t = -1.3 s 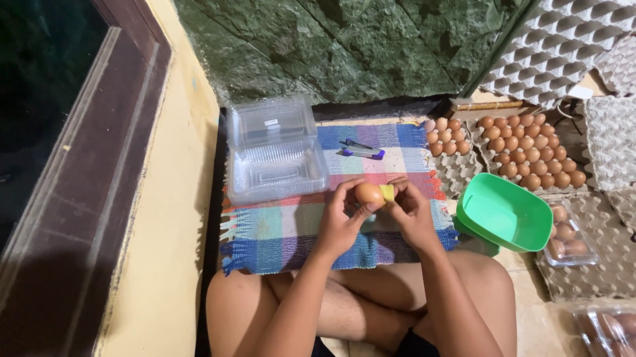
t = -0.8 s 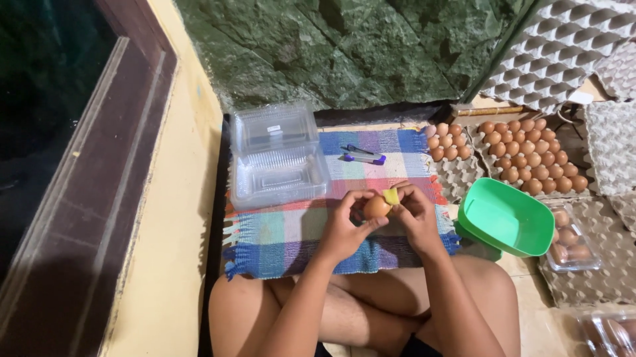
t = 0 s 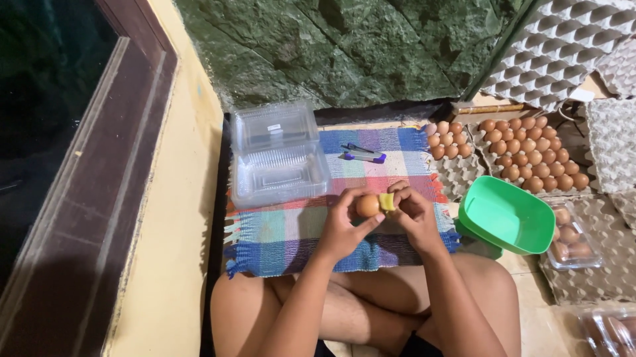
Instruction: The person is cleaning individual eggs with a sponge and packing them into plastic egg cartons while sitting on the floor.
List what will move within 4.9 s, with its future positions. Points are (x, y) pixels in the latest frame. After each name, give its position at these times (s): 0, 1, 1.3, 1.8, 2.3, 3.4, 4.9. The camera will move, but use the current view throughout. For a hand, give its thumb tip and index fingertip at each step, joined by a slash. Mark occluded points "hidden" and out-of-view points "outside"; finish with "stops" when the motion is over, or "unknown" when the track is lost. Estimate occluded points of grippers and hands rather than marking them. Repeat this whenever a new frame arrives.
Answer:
brown egg: (368, 205) (370, 202) (369, 206) (376, 213) (380, 199) hidden hidden
small yellow sponge: (387, 201) (387, 195) (385, 197) (387, 195) (439, 192) hidden hidden
left hand: (386, 218)/(372, 193) (378, 208)/(368, 188) (383, 220)/(359, 199) (392, 227)/(376, 193) (394, 205)/(380, 191) (524, 217)/(512, 214) (421, 149)/(415, 151)
right hand: (388, 210)/(394, 207) (387, 207)/(393, 205) (385, 206)/(391, 203) (392, 204)/(394, 201) (438, 197)/(451, 194) (516, 226)/(521, 222) (440, 170)/(439, 168)

